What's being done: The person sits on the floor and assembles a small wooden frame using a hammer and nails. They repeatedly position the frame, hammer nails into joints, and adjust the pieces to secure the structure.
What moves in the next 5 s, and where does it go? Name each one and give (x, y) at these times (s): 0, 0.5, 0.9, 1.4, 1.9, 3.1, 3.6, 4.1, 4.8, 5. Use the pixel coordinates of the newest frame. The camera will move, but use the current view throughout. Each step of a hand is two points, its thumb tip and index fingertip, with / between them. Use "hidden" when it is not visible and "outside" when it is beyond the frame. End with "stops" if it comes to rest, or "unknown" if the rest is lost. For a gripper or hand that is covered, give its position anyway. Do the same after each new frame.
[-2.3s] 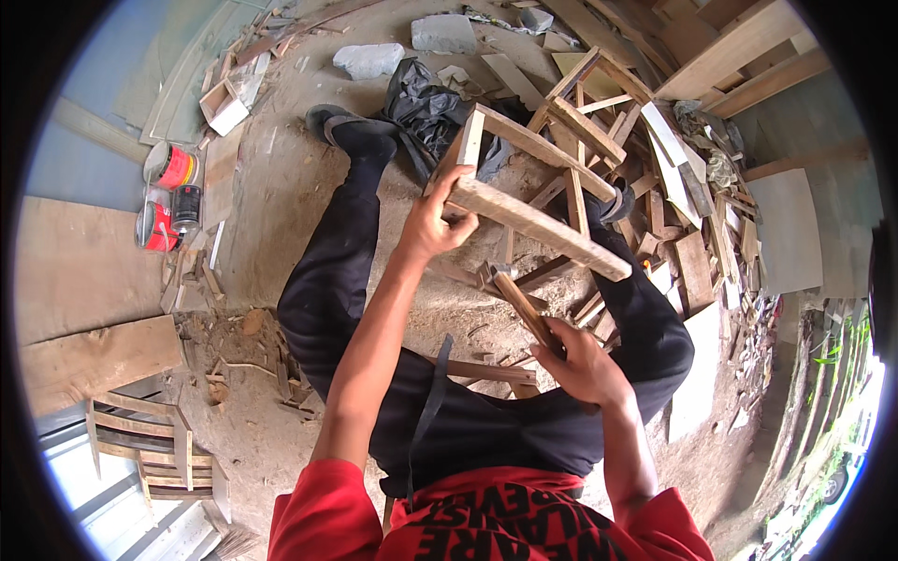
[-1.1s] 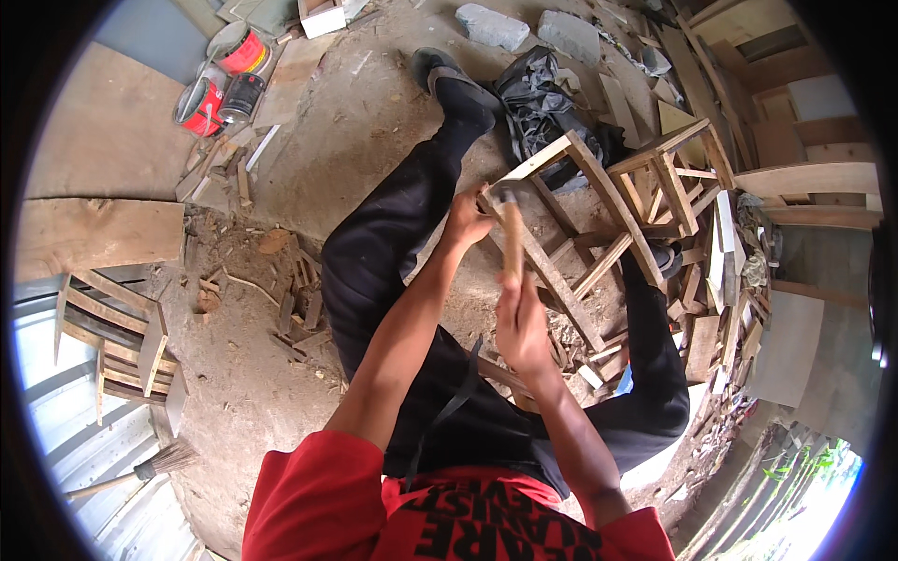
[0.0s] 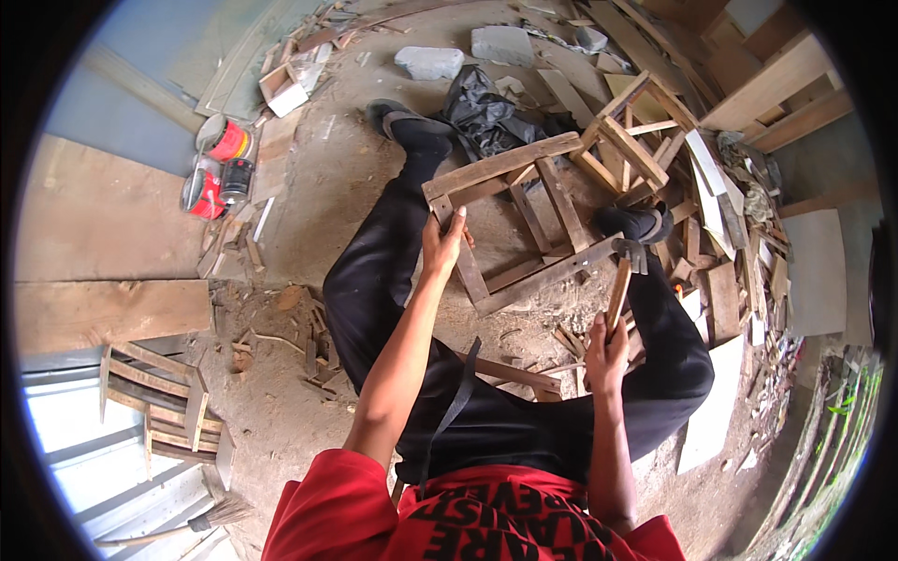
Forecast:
small wooden stool frame: (516, 224) (550, 229) (548, 228) (531, 230) (532, 239) stops
wooden-handled claw hammer: (620, 288) (612, 284) (553, 278) (508, 251) (609, 148) (658, 275) (479, 230) (485, 201) (480, 215) (510, 223)
left hand: (466, 211)/(462, 220) (499, 230)/(492, 221) (495, 218)/(483, 209) (466, 201)/(456, 203) (473, 203)/(464, 205) (477, 204)/(467, 210) (476, 202)/(465, 205) stops
right hand: (599, 318)/(598, 326) (588, 316)/(588, 319) (538, 327)/(537, 315) (506, 299)/(514, 286) (564, 213)/(534, 188) (589, 304)/(547, 238) (490, 270)/(486, 301) (490, 253)/(484, 288) (490, 253)/(488, 292) (480, 280)/(491, 295)

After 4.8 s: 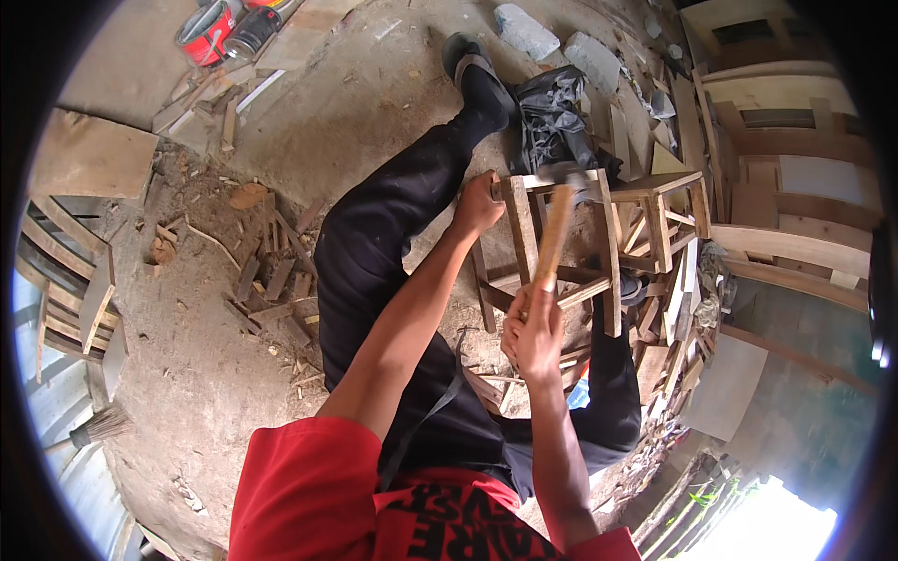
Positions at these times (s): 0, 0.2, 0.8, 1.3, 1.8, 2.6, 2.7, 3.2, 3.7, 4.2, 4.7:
small wooden stool frame: (547, 255) (550, 258) (553, 258) (548, 261) (549, 266) (562, 266) (561, 265) (561, 268) (563, 268) (549, 260) (550, 255)
wooden-handled claw hammer: (554, 234) (589, 266) (569, 205) (549, 203) (593, 207) (588, 210) (593, 214) (616, 212) (603, 219) (569, 220) (607, 247)
left hand: (504, 196)/(497, 190) (507, 197)/(501, 190) (508, 210)/(507, 177) (513, 208)/(516, 182) (544, 210)/(544, 186) (550, 210)/(550, 184) (553, 210)/(553, 185) (561, 220)/(561, 193) (558, 212)/(561, 189) (531, 205)/(531, 179) (569, 218)/(516, 179)
right hand: (550, 279)/(518, 309) (543, 309)/(524, 315) (520, 254)/(552, 255) (531, 251)/(549, 255) (564, 250)/(585, 251) (570, 257)/(590, 269) (571, 259)/(591, 271) (592, 258)/(609, 268) (581, 264)/(599, 276) (557, 257)/(570, 258) (593, 289)/(587, 297)

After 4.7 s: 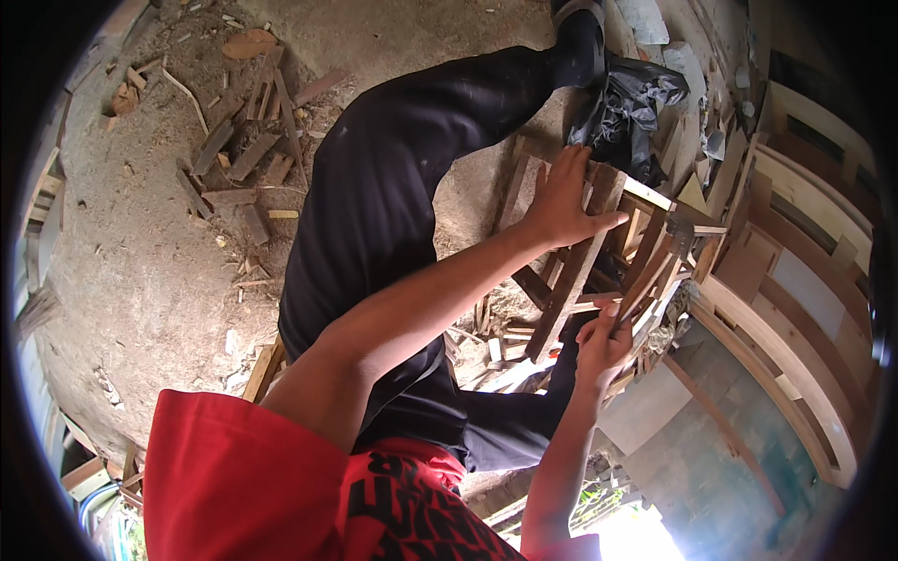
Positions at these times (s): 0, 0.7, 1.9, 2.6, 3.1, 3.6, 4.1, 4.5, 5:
small wooden stool frame: (582, 245) (589, 245) (589, 245) (594, 258) (571, 234) (572, 231) (618, 240) (623, 215) (618, 227)
wooden-handled claw hammer: (650, 275) (658, 250) (638, 270) (601, 247) (554, 200) (556, 218) stops
left hand: (621, 222)/(582, 149) (615, 216)/(589, 157) (617, 212)/(592, 150) (611, 189)/(586, 140) (591, 154)/(575, 124) (582, 154)/(573, 137) (606, 190)/(593, 160) (597, 203)/(577, 146) (600, 202)/(573, 147)
right hand: (612, 303)/(598, 304) (633, 291)/(609, 288) (612, 306)/(588, 308) (587, 289)/(568, 289) (555, 224)/(555, 214) (632, 271)/(636, 261) (651, 173)/(649, 163) (590, 159)/(591, 147) (592, 161)/(595, 155)

